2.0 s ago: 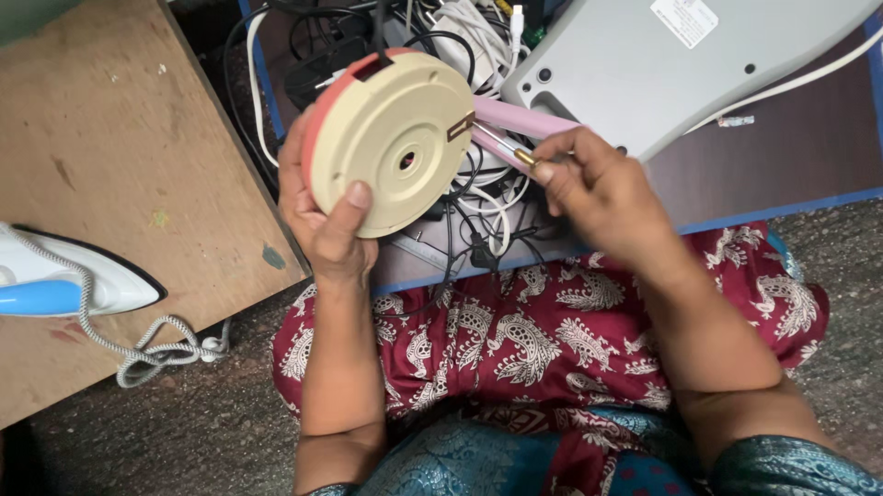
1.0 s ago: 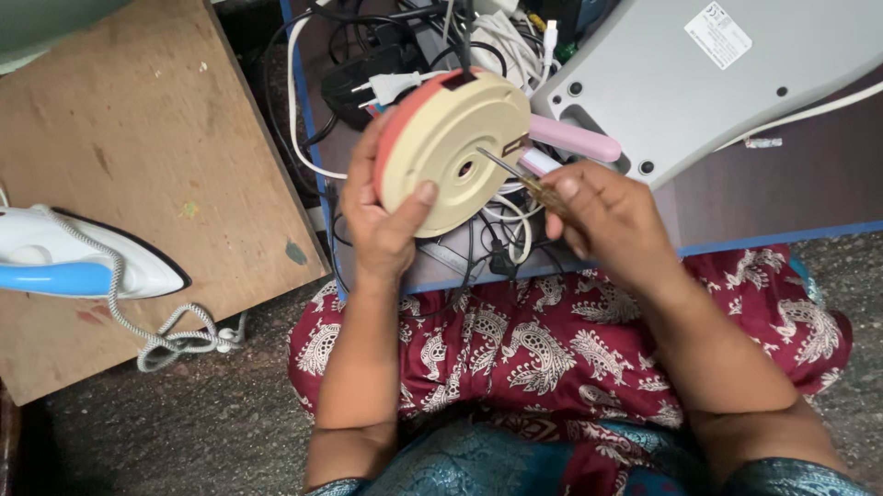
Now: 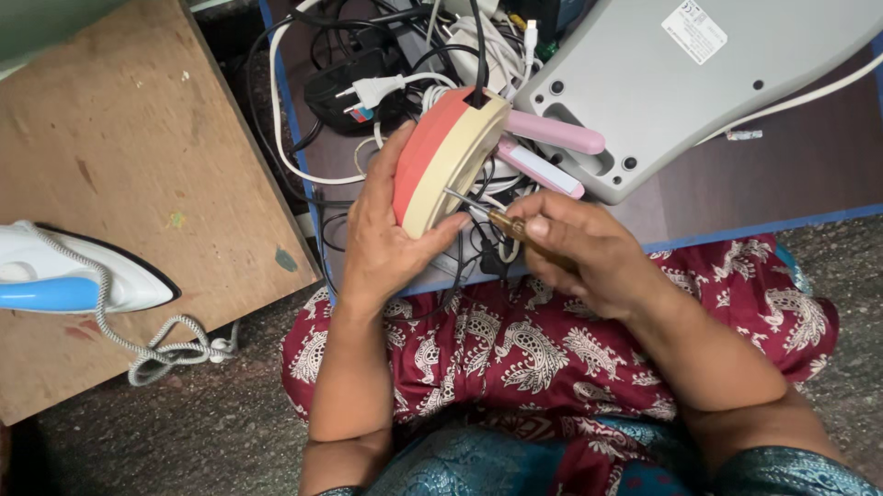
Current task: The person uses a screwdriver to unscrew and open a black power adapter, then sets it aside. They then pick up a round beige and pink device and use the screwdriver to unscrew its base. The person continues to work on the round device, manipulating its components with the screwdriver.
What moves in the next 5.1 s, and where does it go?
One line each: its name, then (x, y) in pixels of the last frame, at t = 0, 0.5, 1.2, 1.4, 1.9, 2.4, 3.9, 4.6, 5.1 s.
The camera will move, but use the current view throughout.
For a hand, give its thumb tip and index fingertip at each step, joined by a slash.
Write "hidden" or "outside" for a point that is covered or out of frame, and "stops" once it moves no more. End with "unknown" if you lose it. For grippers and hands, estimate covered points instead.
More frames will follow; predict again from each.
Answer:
round beige and pink extension reel: (448, 160) (452, 160) (451, 159) (452, 159) (450, 159) (377, 154) (397, 140) (419, 166) (428, 165)
screwdriver with amber handle: (510, 226) (501, 229) (503, 222) (511, 215) (514, 224) (515, 186) (528, 172) (529, 168) (558, 165)
left hand: (469, 219)/(406, 125) (462, 212)/(412, 127) (456, 201)/(404, 129) (458, 201)/(408, 129) (449, 196)/(401, 130) (336, 170)/(315, 99) (365, 172)/(327, 100) (408, 198)/(369, 124) (424, 204)/(376, 128)
right hand: (516, 245)/(516, 208) (514, 234)/(509, 232) (508, 241)/(528, 215) (524, 225)/(518, 206) (530, 230)/(511, 223) (532, 208)/(530, 180) (531, 193)/(528, 171) (544, 186)/(538, 161) (572, 156)/(571, 155)

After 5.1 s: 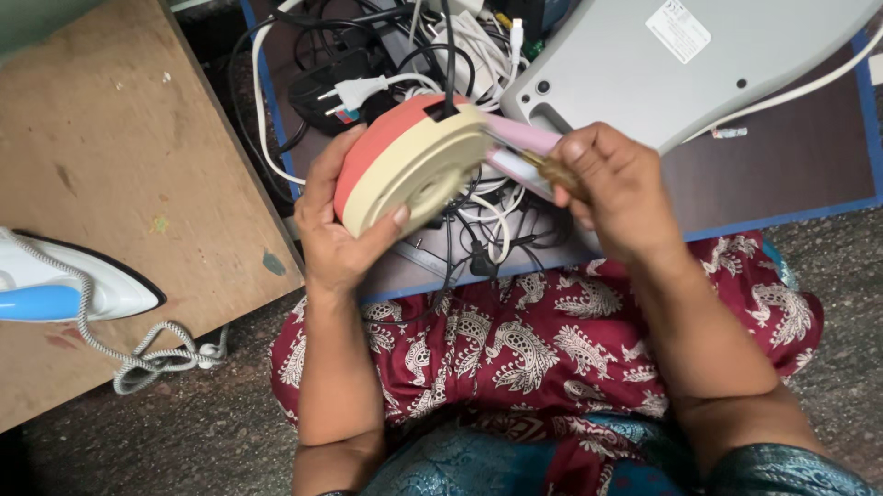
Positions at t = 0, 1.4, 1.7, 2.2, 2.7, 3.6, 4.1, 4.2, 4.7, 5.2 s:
round beige and pink extension reel: (411, 165) (403, 143) (357, 132) (379, 136) (393, 143) (387, 141) (333, 143) (335, 143) (363, 150) (362, 155)
screwdriver with amber handle: (541, 163) (504, 198) (444, 244) (437, 238) (452, 251) (449, 249) (497, 184) (495, 190) (485, 193) (491, 197)
left hand: (408, 205)/(359, 129) (386, 192)/(329, 121) (339, 162)/(282, 100) (377, 174)/(310, 118) (402, 189)/(327, 136) (387, 185)/(321, 131) (300, 171)/(257, 101) (302, 172)/(263, 102) (343, 193)/(279, 125) (344, 197)/(280, 128)
right hand: (554, 154)/(554, 153) (509, 220)/(494, 195) (465, 266)/(448, 233) (464, 266)/(441, 235) (446, 266)/(445, 261) (451, 264)/(457, 243) (505, 206)/(506, 175) (504, 207)/(503, 177) (494, 203)/(492, 185) (501, 202)/(508, 191)

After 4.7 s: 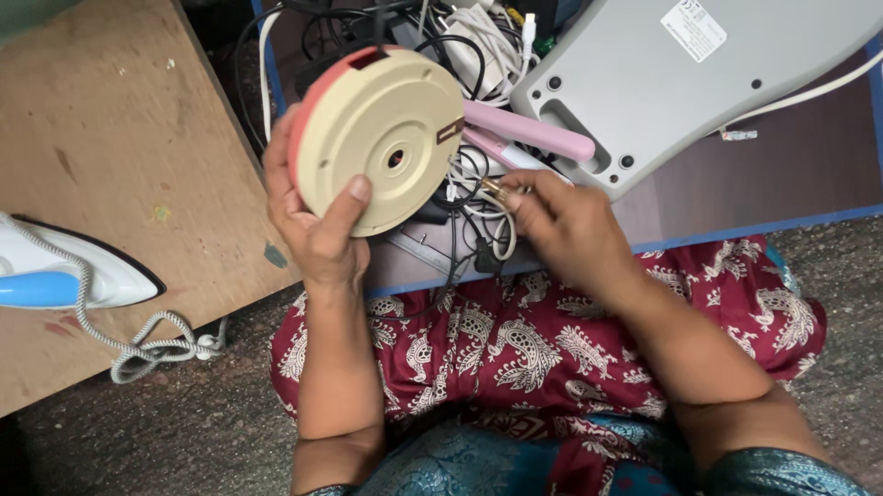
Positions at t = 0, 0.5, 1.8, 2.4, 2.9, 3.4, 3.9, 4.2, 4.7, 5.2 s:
round beige and pink extension reel: (377, 141) (376, 145) (366, 144) (345, 110) (381, 119) (395, 126) (398, 132) (391, 125) (397, 128) (405, 141)
screwdriver with amber handle: (497, 189) (501, 193) (496, 205) (563, 163) (486, 220) (458, 236) (460, 246) (462, 234) (462, 238) (517, 200)
left hand: (356, 183)/(293, 111) (357, 186)/(294, 115) (345, 179)/(304, 94) (306, 150)/(301, 100) (364, 167)/(314, 101) (386, 171)/(331, 107) (390, 176)/(329, 114) (396, 172)/(329, 116) (411, 173)/(341, 120) (412, 180)/(350, 114)
right hand: (505, 199)/(503, 180) (511, 199)/(519, 188) (493, 221)/(502, 208) (576, 174)/(554, 156) (511, 244)/(500, 208) (484, 261)/(468, 231) (470, 253)/(461, 238) (476, 257)/(485, 240) (464, 251)/(475, 234) (519, 222)/(531, 184)

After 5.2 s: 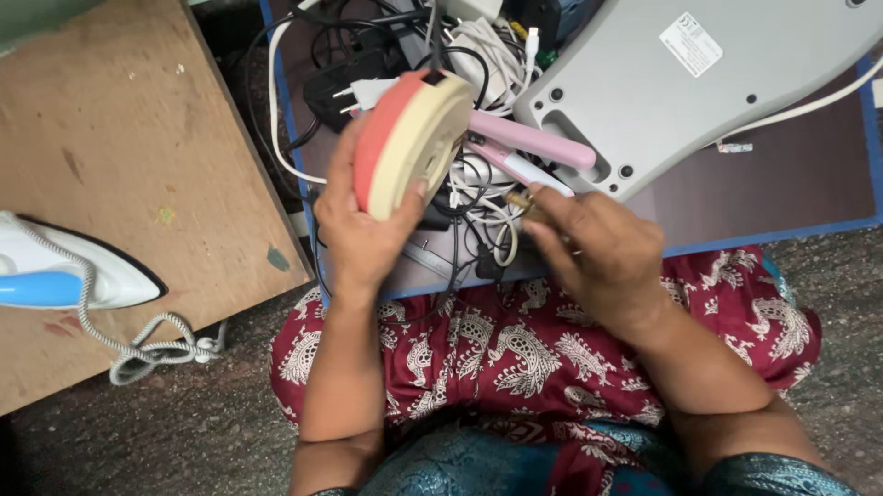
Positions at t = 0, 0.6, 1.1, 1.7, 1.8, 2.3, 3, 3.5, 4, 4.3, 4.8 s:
round beige and pink extension reel: (411, 142) (475, 159) (428, 148) (448, 163) (447, 162) (438, 170) (442, 176) (423, 179) (451, 174) (456, 170) (414, 169)
screwdriver with amber handle: (521, 201) (517, 215) (503, 211) (515, 219) (515, 218) (496, 211) (513, 225) (523, 209) (504, 205) (494, 209) (564, 172)
left hand: (417, 181)/(359, 114) (483, 201)/(453, 143) (439, 189)/(387, 117) (456, 194)/(408, 132) (456, 194)/(409, 132) (452, 206)/(400, 133) (447, 210)/(404, 140) (419, 215)/(380, 145) (444, 201)/(407, 128) (459, 208)/(419, 133) (405, 189)/(382, 115)
right hand: (523, 223)/(536, 186) (525, 230)/(528, 202) (512, 233)/(513, 196) (521, 241)/(512, 211) (520, 241)/(507, 216) (520, 234)/(507, 200) (523, 239)/(499, 220) (532, 233)/(530, 182) (524, 232)/(513, 197) (525, 240)/(499, 214) (568, 202)/(554, 165)

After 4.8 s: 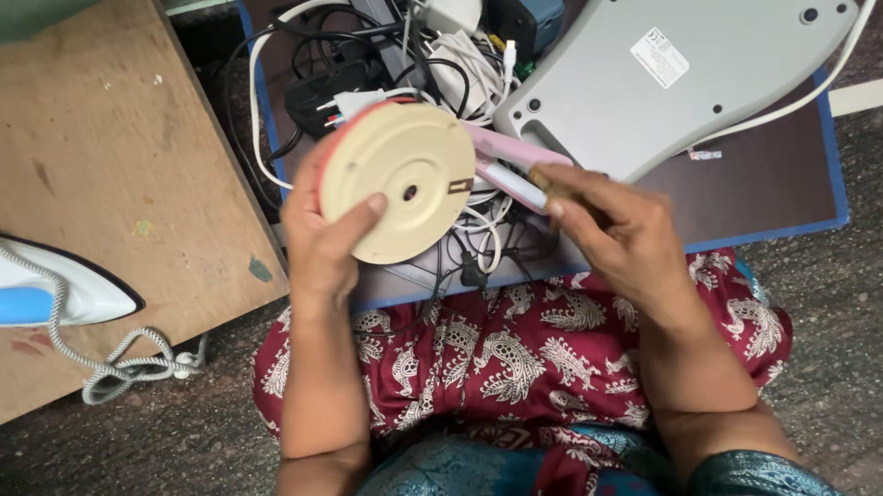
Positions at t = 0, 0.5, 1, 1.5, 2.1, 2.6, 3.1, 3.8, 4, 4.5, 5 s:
round beige and pink extension reel: (395, 180) (404, 189) (394, 174) (348, 163) (353, 162) (369, 172) (368, 177) (359, 158) (346, 156) (350, 155) (399, 143)
screwdriver with amber handle: (542, 180) (507, 167) (492, 167) (493, 190) (483, 183) (495, 197) (511, 207) (493, 178) (492, 178) (489, 175) (505, 151)
left hand: (386, 200)/(361, 128) (395, 212)/(370, 137) (396, 215)/(352, 140) (324, 185)/(289, 113) (337, 195)/(295, 118) (372, 228)/(312, 160) (351, 233)/(287, 157) (335, 206)/(282, 133) (327, 203)/(271, 128) (335, 201)/(275, 128) (394, 201)/(335, 123)
right hand: (547, 210)/(532, 174) (529, 200)/(521, 169) (517, 194)/(507, 168) (506, 216)/(504, 186) (503, 213)/(495, 184) (495, 204)/(496, 188) (516, 203)/(497, 201) (507, 205)/(504, 173) (509, 205)/(504, 173) (513, 200)/(498, 172) (517, 165)/(503, 155)

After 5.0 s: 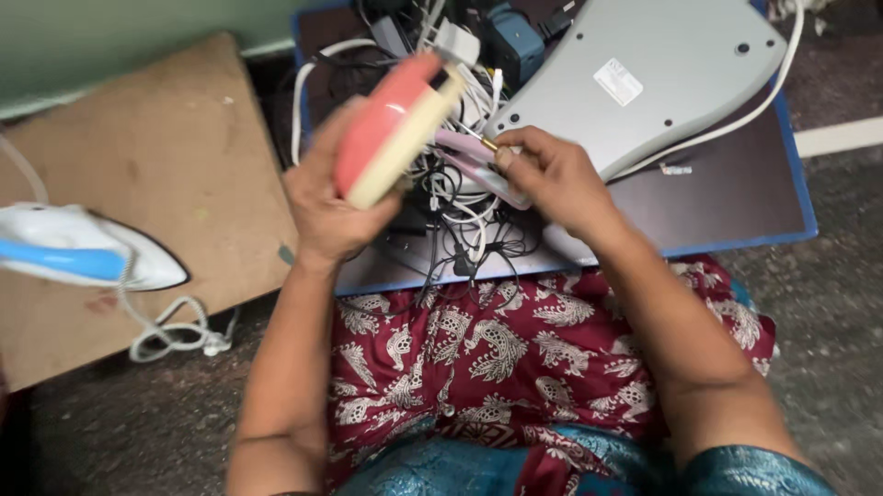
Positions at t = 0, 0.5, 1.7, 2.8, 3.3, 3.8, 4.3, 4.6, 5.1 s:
round beige and pink extension reel: (397, 131) (383, 128) (399, 108) (390, 123) (389, 124) (379, 117) stops
screwdriver with amber handle: (493, 146) (491, 150) (560, 147) (492, 153) (486, 154) (501, 147) (510, 134) stops
left hand: (394, 182)/(346, 111) (379, 162)/(324, 75) (362, 132)/(329, 53) (386, 163)/(332, 75) (382, 163)/(329, 79) (361, 147)/(313, 68) stops
right hand: (503, 158)/(491, 150) (504, 172)/(497, 146) (561, 165)/(558, 135) (495, 170)/(485, 148) (495, 167)/(484, 143) (501, 164)/(500, 129) (523, 163)/(518, 128) stops

